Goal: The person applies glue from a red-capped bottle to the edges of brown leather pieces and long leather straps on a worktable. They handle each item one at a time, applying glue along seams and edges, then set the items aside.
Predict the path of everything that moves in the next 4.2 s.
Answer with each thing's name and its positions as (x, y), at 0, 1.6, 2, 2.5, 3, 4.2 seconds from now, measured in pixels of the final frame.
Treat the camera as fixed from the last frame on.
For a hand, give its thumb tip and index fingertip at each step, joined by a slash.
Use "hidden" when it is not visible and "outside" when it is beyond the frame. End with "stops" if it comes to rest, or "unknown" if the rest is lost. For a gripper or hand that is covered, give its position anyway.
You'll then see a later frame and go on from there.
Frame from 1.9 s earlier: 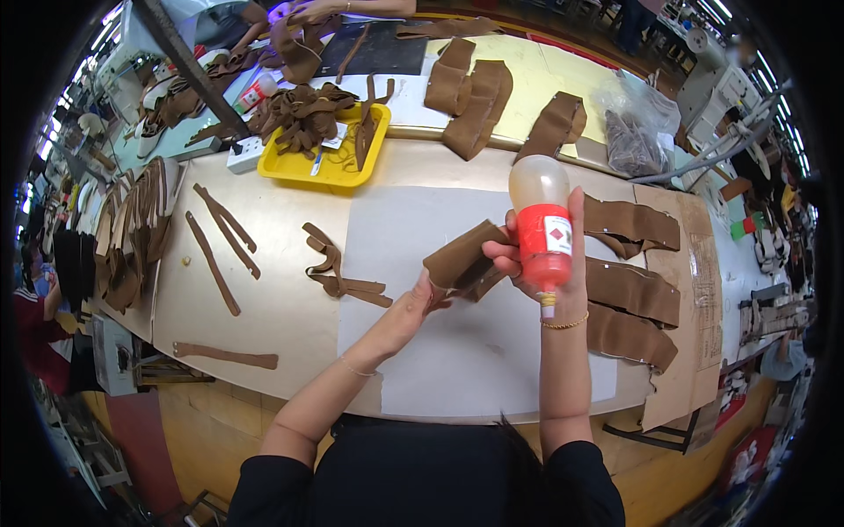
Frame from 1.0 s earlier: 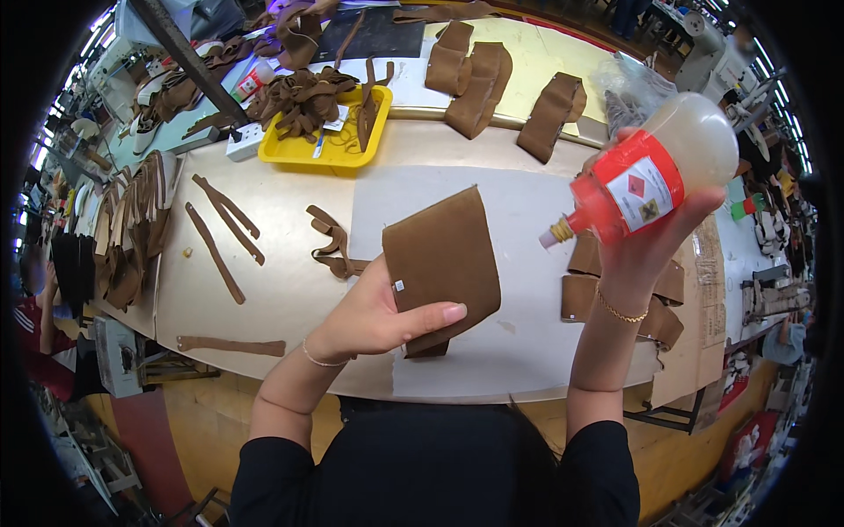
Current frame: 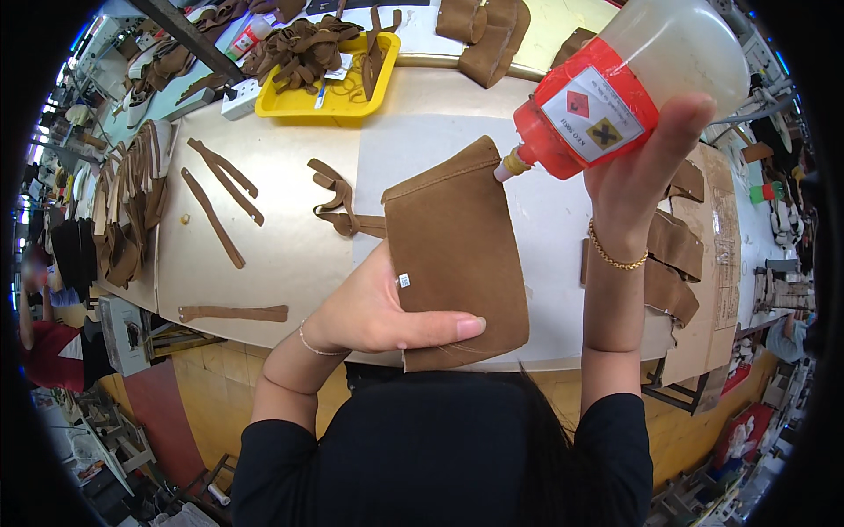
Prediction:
glue bottle with red label: (628, 87) (636, 203) (653, 157) (602, 89) (593, 112) (646, 149)
wide brown leather piece: (456, 257) (443, 237) (422, 210) (432, 233) (432, 238) (432, 249)
left hand: (480, 326)/(483, 232) (467, 286)/(458, 212) (443, 226)/(443, 186) (454, 284)/(462, 219) (453, 302)/(454, 211) (414, 232)/(441, 209)
right hand: (713, 125)/(659, 48) (726, 204)/(603, 142) (714, 150)/(619, 117) (671, 96)/(603, 42) (668, 118)/(594, 66) (714, 171)/(603, 107)

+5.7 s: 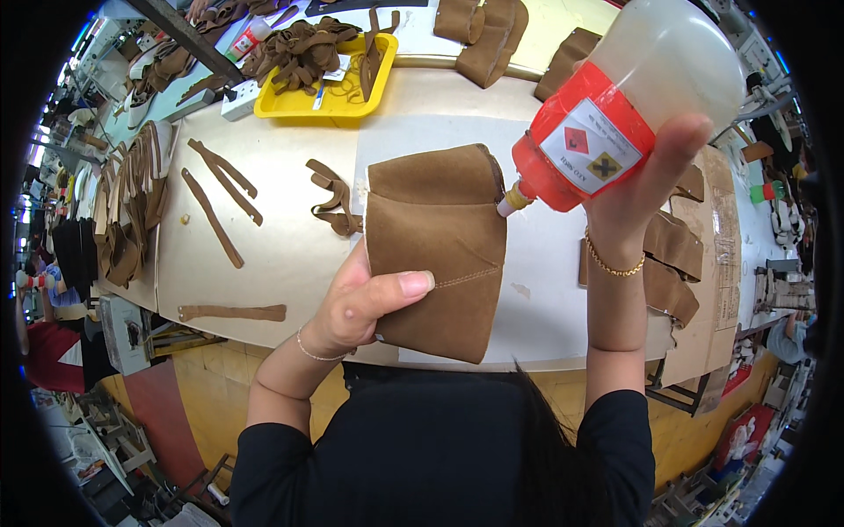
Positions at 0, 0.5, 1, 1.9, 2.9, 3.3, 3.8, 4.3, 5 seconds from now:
glue bottle with red label: (624, 108) (635, 163) (621, 200) (658, 141) (590, 103) (606, 139) (626, 186) (621, 234) (608, 244)
wide brown leather piece: (435, 250) (430, 239) (422, 232) (416, 187) (421, 226) (418, 223) (417, 226) (506, 63) (555, 24)
left hand: (422, 279)/(440, 209) (415, 263)/(438, 197) (398, 249)/(422, 192) (447, 262)/(430, 169) (457, 312)/(448, 188) (451, 315)/(439, 178) (437, 273)/(423, 174) outside (544, 27)/(541, 31)
right hand: (705, 138)/(633, 55) (746, 285)/(651, 76) (734, 306)/(634, 100) (734, 155)/(627, 85) (677, 125)/(593, 36) (698, 203)/(607, 65) (699, 263)/(613, 117) (652, 241)/(609, 218) (641, 249)/(597, 230)

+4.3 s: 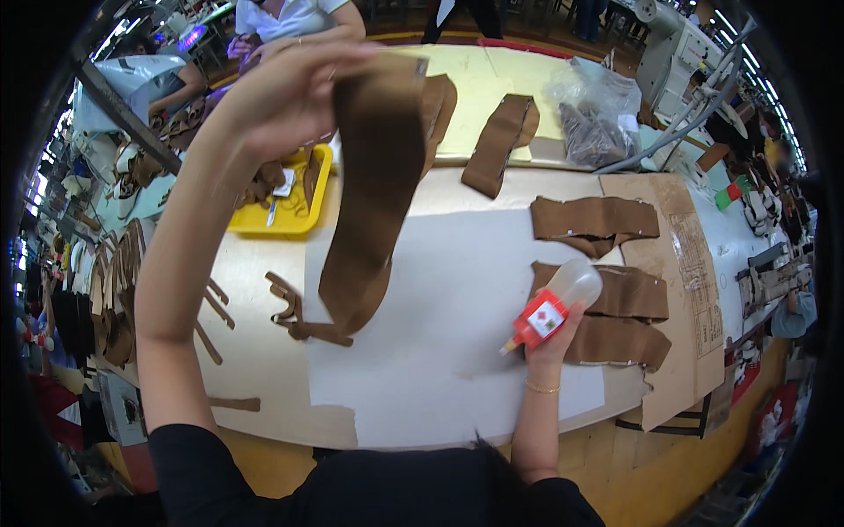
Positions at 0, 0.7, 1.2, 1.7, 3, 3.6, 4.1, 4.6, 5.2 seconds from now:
glue bottle with red label: (555, 303) (549, 313) (549, 300) (534, 287) (577, 250) (576, 370) (434, 240) (411, 238) (408, 245)
wide brown leather piece: (376, 191) (476, 96) (465, 103) stops
long brown leather strap: (295, 307) (295, 307) (295, 307) (293, 310) (392, 319) (405, 308) (395, 298) stops
left hand: (360, 46)/(392, 55) (466, 102)/(465, 107) (425, 208)/(426, 195) (274, 292)/(272, 291) (325, 353)/(332, 351) (357, 229)/(360, 223) (410, 321)/(387, 277) (422, 328)/(388, 276) (422, 332)/(388, 277)
right hand: (588, 302)/(542, 290) (584, 309)/(536, 301) (585, 294)/(541, 286) (571, 281)/(531, 270) (632, 226)/(546, 248) (608, 365)/(568, 348) (429, 250)/(433, 231) (390, 252)/(404, 236) (387, 262)/(402, 242)

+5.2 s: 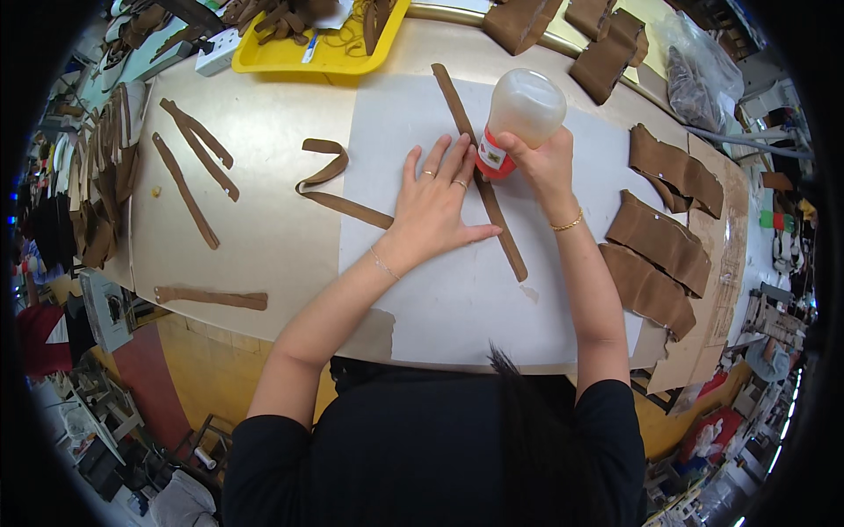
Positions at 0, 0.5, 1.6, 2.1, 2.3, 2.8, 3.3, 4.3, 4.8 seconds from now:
glue bottle with red label: (518, 123) (524, 150) (560, 224) (574, 261) (659, 220) (542, 33) (450, 8) (466, 16) (475, 35)
long brown leather strap: (481, 178) (480, 175) (482, 179) (483, 180) (483, 178) (479, 170) stops
left hand: (494, 229)/(469, 152) (492, 230)/(470, 147) (490, 226)/(469, 145) (491, 228)/(468, 145) (489, 218)/(469, 144) (453, 128)/(452, 98) (463, 132)/(453, 95) unknown
right hand: (491, 136)/(504, 116) (496, 169)/(511, 141) (531, 247)/(546, 214) (590, 280)/(586, 231) (697, 232)/(643, 194) (537, 26)/(527, 22) (422, 21)/(441, 6) (439, 20)/(460, 11) (448, 42)/(467, 32)

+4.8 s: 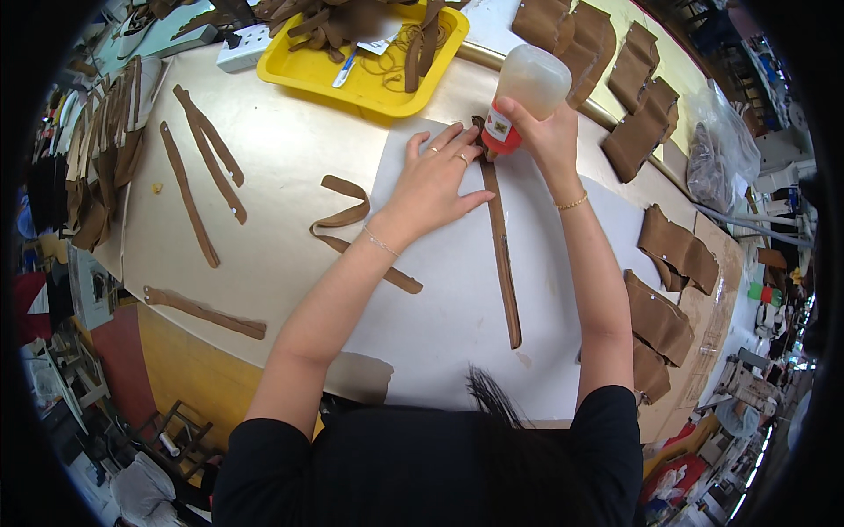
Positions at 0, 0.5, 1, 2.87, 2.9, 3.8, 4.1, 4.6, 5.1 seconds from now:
glue bottle with red label: (524, 96) (531, 134) (559, 196) (605, 268) (606, 265) (600, 260) (602, 256) (609, 248) (549, 248)
long brown leather strap: (498, 232) (499, 233) (498, 231) (477, 206) (478, 203) (478, 104) (499, 113) stops
long brown leather strap: (316, 231) (316, 231) (316, 231) (316, 231) (316, 231) (316, 231) (316, 231) (341, 230) (395, 226)
left hand: (485, 195)/(477, 151) (481, 196)/(478, 150) (483, 195)/(477, 150) (463, 105)/(451, 102) (464, 104)/(453, 101) (482, 10)/outside (440, 21)/(428, 8) (357, 212)/(340, 201) (400, 204)/(409, 185)
right hand: (496, 100)/(514, 87) (503, 145)/(517, 128) (562, 193)/(541, 180) (634, 268)/(592, 250) (634, 265)/(592, 247) (628, 257)/(586, 241) (631, 255)/(593, 238) (641, 250)/(604, 233) (597, 236)/(532, 234)

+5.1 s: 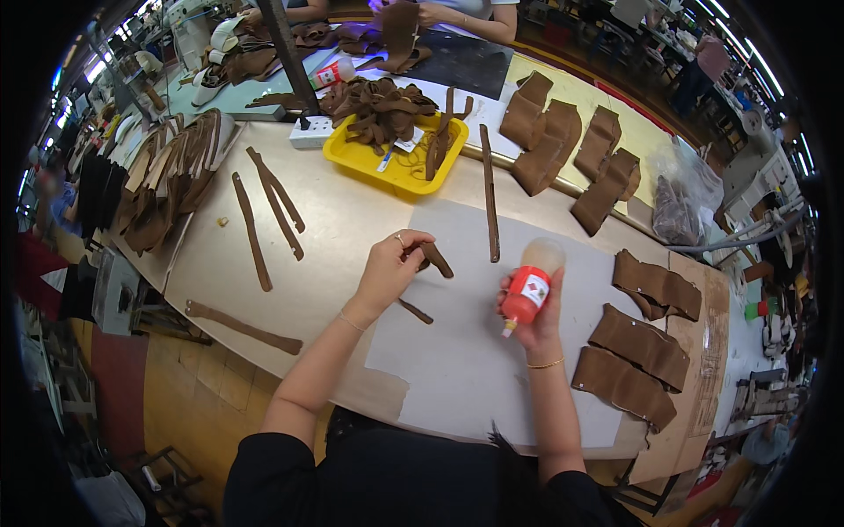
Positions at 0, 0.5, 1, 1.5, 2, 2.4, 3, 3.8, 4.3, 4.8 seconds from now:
glue bottle with red label: (531, 283) (508, 274) (570, 316) (565, 339) (560, 341) (575, 294) (455, 176) (464, 175) (465, 184) (476, 207)
long brown leather strap: (419, 257) (432, 259) (471, 286) (472, 314) (482, 305) stops
left hand: (422, 252)/(428, 239) (430, 251)/(442, 236) (400, 244)/(421, 233) (414, 261)/(423, 254) (429, 239)/(429, 229) (442, 255)/(443, 233) (449, 271)/(443, 240) stops
right hand: (568, 269)/(517, 274) (552, 255)/(482, 265) (602, 297)/(551, 313) (585, 319)/(549, 330) (581, 322)/(539, 335) (605, 287)/(557, 283) (434, 189)/(450, 171) (443, 187)/(457, 171) (444, 194)/(461, 179) (454, 218)/(470, 203)

